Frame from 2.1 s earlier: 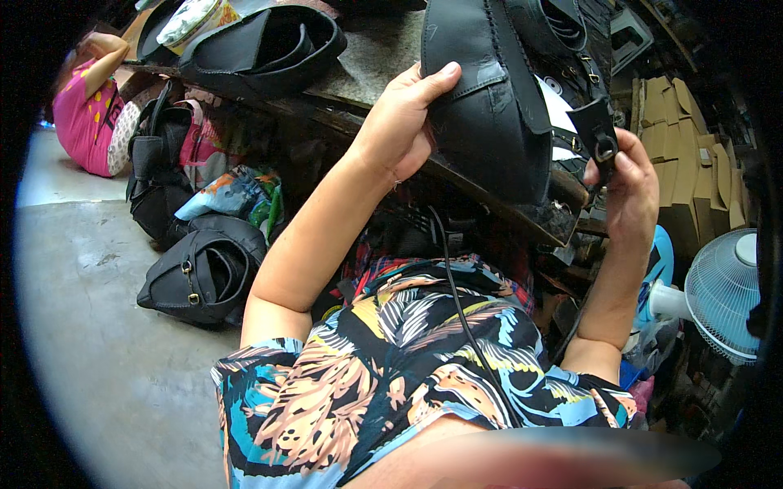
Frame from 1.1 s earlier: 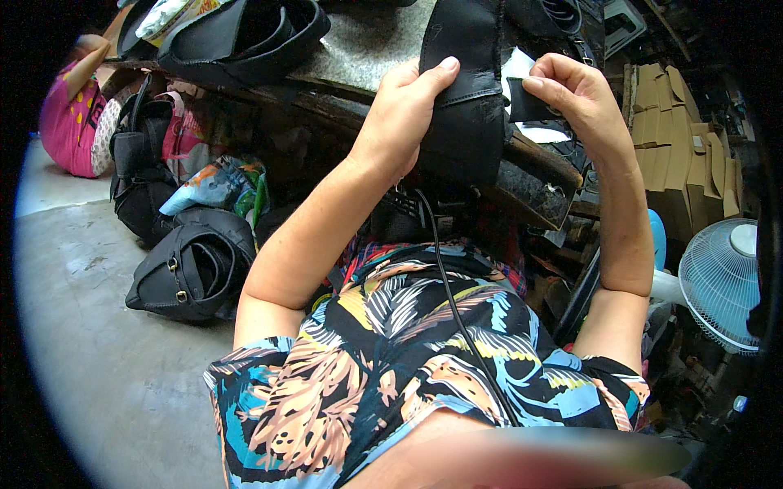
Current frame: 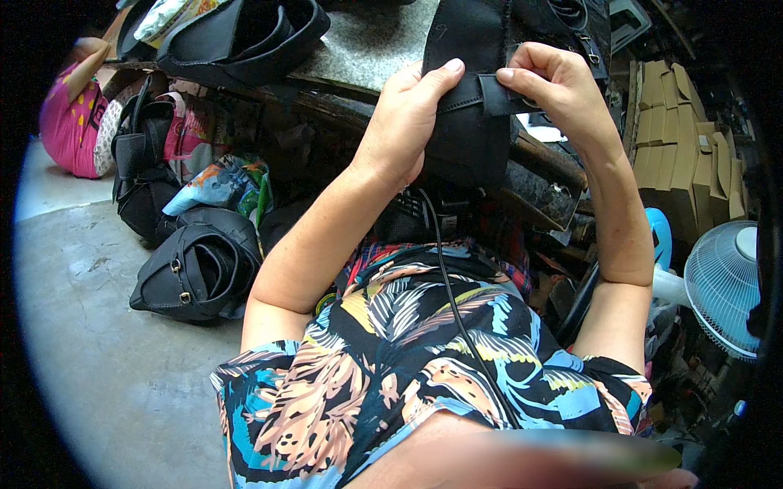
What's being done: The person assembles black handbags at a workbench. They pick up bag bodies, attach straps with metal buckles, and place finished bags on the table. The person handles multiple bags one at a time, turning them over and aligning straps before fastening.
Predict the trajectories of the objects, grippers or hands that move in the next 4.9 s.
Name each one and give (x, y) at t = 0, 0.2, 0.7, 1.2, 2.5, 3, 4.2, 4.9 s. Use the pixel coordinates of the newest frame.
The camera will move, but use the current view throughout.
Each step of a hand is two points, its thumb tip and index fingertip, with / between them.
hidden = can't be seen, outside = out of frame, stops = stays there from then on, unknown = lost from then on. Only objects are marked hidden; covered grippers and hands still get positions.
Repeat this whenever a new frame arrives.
black leather shoe upper: (470, 92) (469, 93) (472, 88) (467, 90) (460, 104) (455, 106) (449, 95) (428, 89)
black strap with metal buckle: (507, 97) (505, 97) (511, 98) (526, 92) (500, 91) (489, 90) (480, 95) (476, 84)
left hand: (457, 61)/(471, 74) (457, 63)/(471, 74) (456, 66)/(472, 71) (453, 62)/(470, 74) (473, 77)/(472, 76) (465, 82)/(464, 74) (436, 79)/(448, 82) (457, 107)/(454, 81)
right hand: (495, 75)/(504, 83) (495, 76)/(503, 84) (505, 73)/(509, 84) (513, 67)/(516, 78) (501, 67)/(502, 60) (492, 107)/(479, 93) (497, 128)/(475, 108) (468, 87)/(485, 70)

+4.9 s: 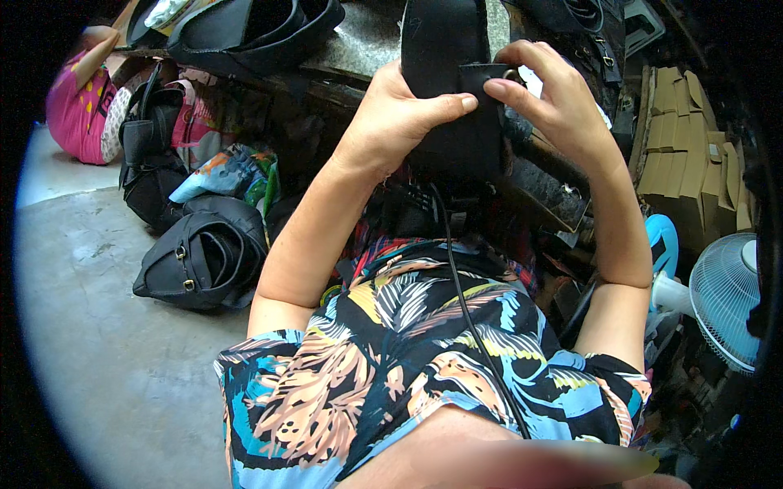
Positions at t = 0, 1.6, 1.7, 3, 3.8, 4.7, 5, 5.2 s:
black leather shoe upper: (448, 83) (447, 82) (447, 78) (431, 54) (431, 67) (464, 88) (465, 101) (466, 103)
black strap with metal buckle: (495, 81) (487, 88) (488, 85) (475, 58) (349, 68) (441, 93) (455, 102) (454, 104)
left hand: (476, 103)/(473, 77) (436, 62)/(449, 66) (437, 63)/(449, 66) (382, 46)/(397, 29) (341, 50)/(347, 22) (447, 81)/(441, 63) (468, 91)/(463, 77) (470, 88)/(463, 79)
right hand: (487, 84)/(504, 67) (476, 91)/(478, 69) (477, 91)/(477, 70) (496, 84)/(494, 16) (505, 76)/(484, 40) (483, 122)/(506, 45) (480, 116)/(514, 52) (482, 126)/(514, 57)

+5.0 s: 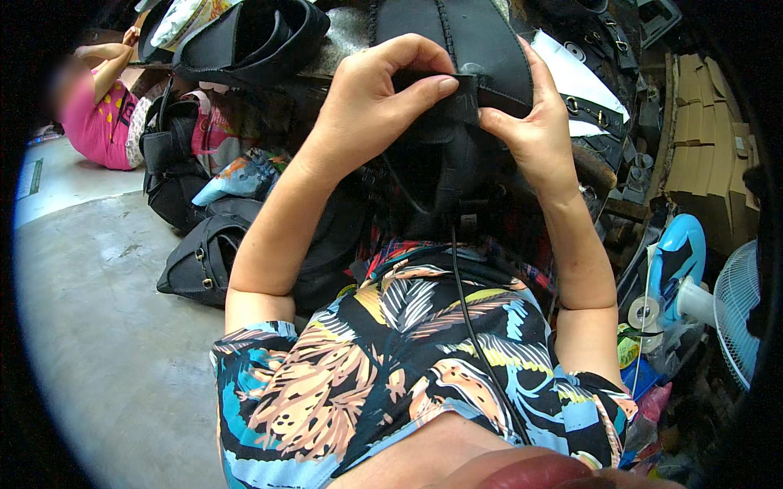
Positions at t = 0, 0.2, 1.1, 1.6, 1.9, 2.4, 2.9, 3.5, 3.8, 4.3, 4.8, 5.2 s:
black strap with metal buckle: (438, 100) (440, 101) (439, 112) (439, 111) (438, 113) (439, 109) (441, 111) (449, 109) (450, 107) (452, 115) stops
left hand: (450, 87)/(445, 72) (454, 83)/(449, 74) (442, 94)/(439, 88) (442, 93)/(437, 86) (441, 95)/(434, 90) (442, 87)/(436, 84) (445, 89)/(436, 82) (452, 90)/(439, 79) (452, 87)/(444, 77) (449, 96)/(446, 83) (456, 103)/(449, 81) (448, 95)/(446, 80)
right hand: (472, 112)/(505, 39) (476, 123)/(507, 45) (462, 139)/(497, 59) (469, 138)/(495, 61) (469, 136)/(492, 58) (469, 133)/(490, 59) (475, 133)/(490, 62) (464, 126)/(479, 64) (472, 112)/(479, 59) (475, 111)/(467, 89) (461, 121)/(463, 92) (473, 106)/(471, 86)

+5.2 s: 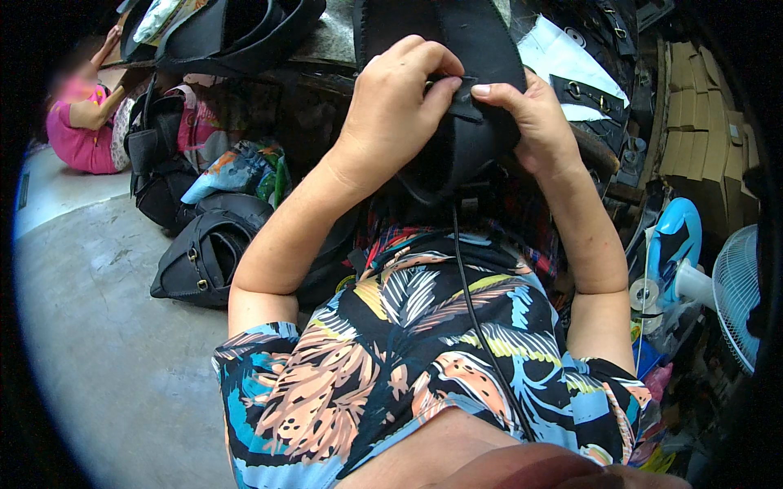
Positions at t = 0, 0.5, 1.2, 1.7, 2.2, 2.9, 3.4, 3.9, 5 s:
black leather shoe upper: (453, 86) (453, 79) (461, 87) (456, 81) (466, 83) (488, 58) (468, 58) (487, 58) (499, 65)
black strap with metal buckle: (455, 100) (461, 76) (478, 83) (463, 79) (480, 81) (503, 55) (473, 73) (516, 55) (539, 70)
left hand: (453, 79)/(452, 63) (379, 40)/(392, 34) (390, 70)/(404, 38) (377, 69)/(383, 29) (382, 65)/(394, 14) (405, 37)/outside (391, 52)/(407, 18) (402, 33)/(418, 20) (471, 17)/(492, 35)
right hand: (478, 90)/(474, 70) (542, 88)/(506, 55) (549, 93)/(524, 34) (540, 87)/(516, 34) (551, 76)/(531, 68) (575, 55)/(543, 31) (556, 77)/(531, 20) (565, 55)/(539, 28) (520, 65)/(521, 45)

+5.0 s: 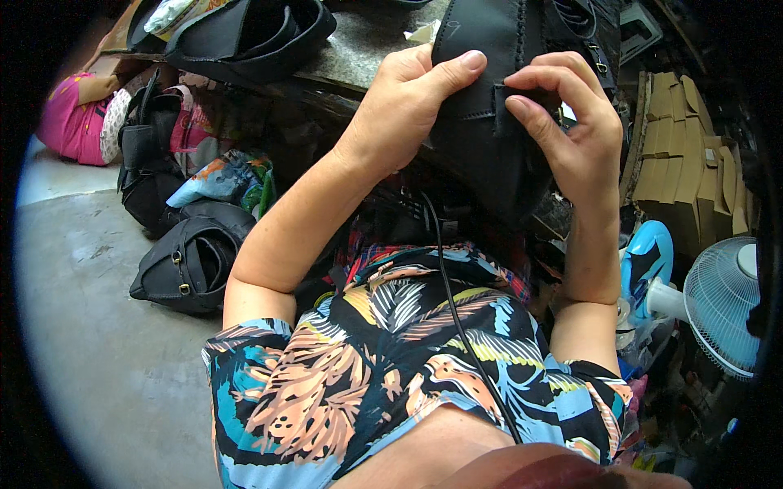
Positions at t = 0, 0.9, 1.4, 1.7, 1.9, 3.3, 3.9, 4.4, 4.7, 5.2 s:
black leather shoe upper: (492, 98) (486, 100) (478, 103) (470, 100) (476, 98) (454, 122) (447, 108) (446, 107) (468, 110) (470, 104)
black strap with metal buckle: (526, 104) (524, 92) (497, 88) (488, 89) (503, 90) (474, 118) (461, 137) (450, 138) (495, 125) (488, 100)
left hand: (474, 54)/(488, 71) (487, 71)/(485, 64) (470, 61)/(477, 52) (468, 66)/(470, 56) (470, 77)/(469, 66) (393, 118)/(418, 81) (389, 124)/(404, 89) (383, 122)/(401, 80) (419, 119)/(435, 78) (415, 92)/(422, 64)
right hand: (509, 100)/(513, 82) (505, 97)/(514, 66) (491, 102)/(492, 90) (495, 127)/(487, 102) (493, 146)/(475, 117) (533, 121)/(512, 74) (522, 131)/(516, 72) (521, 135)/(526, 68) (531, 116)/(512, 68) (534, 102)/(518, 67)

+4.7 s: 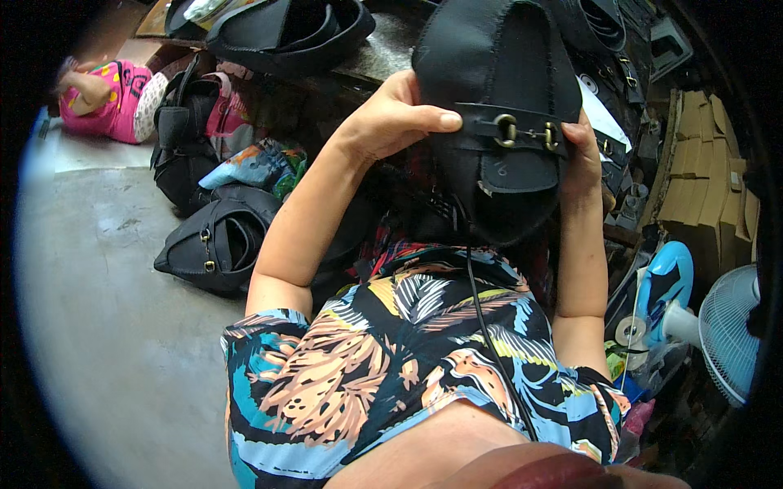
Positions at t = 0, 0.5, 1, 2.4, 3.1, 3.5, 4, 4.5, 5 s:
black leather shoe upper: (502, 116) (504, 111) (490, 116) (466, 105) (470, 108) (472, 101) (467, 93) (467, 93) (454, 135)
black strap with metal buckle: (526, 132) (521, 108) (507, 105) hidden hidden hidden hidden hidden hidden
hammer with wooden handle: hidden hidden hidden (600, 138) (531, 120) (536, 116) (539, 108) (537, 104) (559, 81)
nested stack of black leather uppers: (289, 32) (289, 32) (289, 32) (289, 32) (289, 32) (289, 32) (290, 30) outside outside
left hand: (454, 121)/(471, 83) (452, 95)/(459, 68) (435, 88)/(454, 62) (439, 151)/(436, 149) (441, 138)/(441, 140) (443, 127)/(444, 130) (369, 55)/outside (356, 14)/outside (437, 153)/(457, 78)
right hand: (561, 125)/(545, 78) (564, 113)/(551, 78) (566, 114)/(545, 76) (606, 148)/(606, 132) (537, 119)/(532, 90) (551, 117)/(548, 85) (548, 117)/(546, 89) (549, 118)/(546, 91) (578, 101)/(579, 65)

